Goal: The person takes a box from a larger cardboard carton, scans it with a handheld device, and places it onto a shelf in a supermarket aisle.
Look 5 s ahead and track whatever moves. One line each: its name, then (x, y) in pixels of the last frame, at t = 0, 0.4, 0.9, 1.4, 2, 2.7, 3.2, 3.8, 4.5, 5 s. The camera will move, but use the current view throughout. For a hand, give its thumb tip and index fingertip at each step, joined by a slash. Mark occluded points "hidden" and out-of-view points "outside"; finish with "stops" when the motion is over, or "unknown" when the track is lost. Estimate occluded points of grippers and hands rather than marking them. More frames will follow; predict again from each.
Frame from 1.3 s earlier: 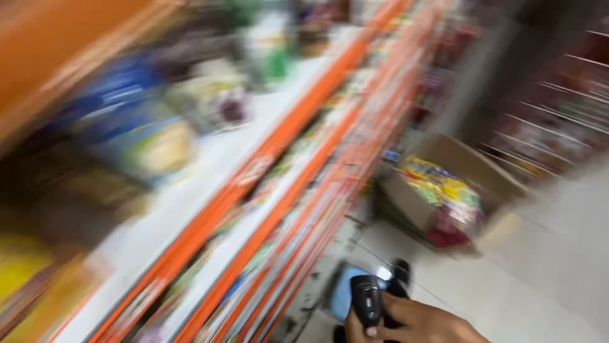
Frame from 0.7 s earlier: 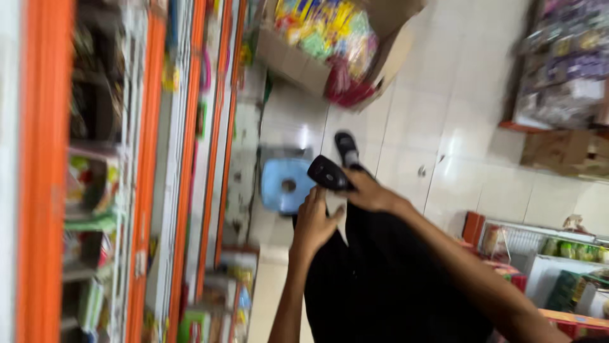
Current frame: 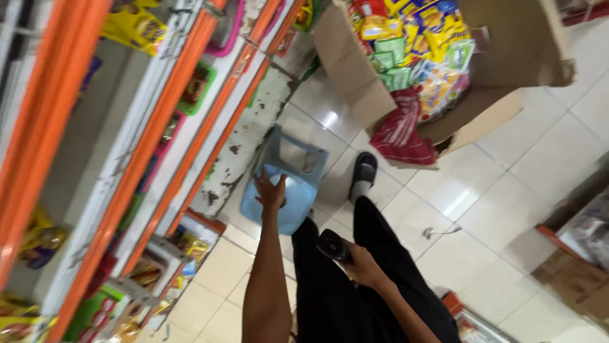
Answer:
black handheld barcode scanner: (334, 247) (378, 202) (394, 167) (394, 184) (439, 163) (344, 190) (349, 192) (311, 172) (320, 161) (401, 152)
light blue plastic stool: (283, 191) (284, 171) (324, 145) (324, 145) (324, 145) (324, 145) (305, 142) (298, 146) hidden hidden
open cardboard carton of packets: (433, 67) (433, 67) (433, 67) (419, 37) (408, 63) (385, 68) (385, 68) (385, 68) (385, 68) (380, 77)
red checked cloth: (402, 133) (402, 133) (402, 133) (394, 128) (438, 112) (428, 90) stops
left hand: (287, 175)/(260, 168) (306, 177)/(282, 165) (330, 178)/(319, 161) (330, 162)/(310, 155) (352, 128)/(309, 110) (315, 171)/(301, 147) (291, 157)/(274, 140) (292, 160)/(284, 142) (281, 159)/(277, 147) (353, 168)/(367, 139)
right hand: (341, 260)/(336, 245) (378, 211)/(380, 199) (379, 165)/(389, 155) (389, 189)/(390, 180) (424, 157)/(424, 161) (338, 197)/(341, 190) (342, 200)/(347, 201) (301, 184)/(302, 182) (307, 175)/(305, 168) (395, 168)/(408, 151)

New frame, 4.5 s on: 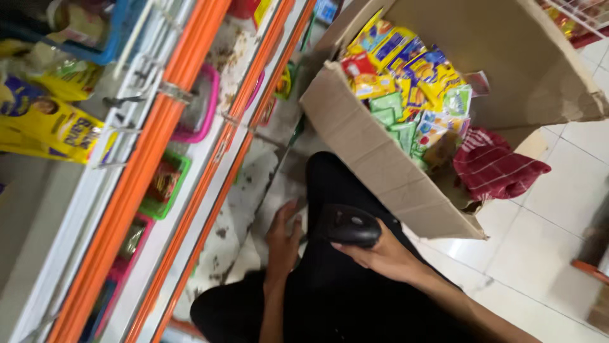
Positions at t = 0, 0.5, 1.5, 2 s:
black handheld barcode scanner: (349, 227) (463, 210) (492, 146) (488, 143)
open cardboard carton of packets: (438, 110) (417, 114) (396, 103) (366, 117)
red checked cloth: (495, 167) (495, 167) (452, 172) (449, 172)
left hand: (299, 220)/(294, 205) (398, 240)/(413, 201) (467, 238)/(452, 225) (441, 250)/(441, 203)
right hand: (333, 248)/(329, 237) (458, 233)/(473, 208) (466, 161)/(492, 147) (460, 164)/(485, 151)

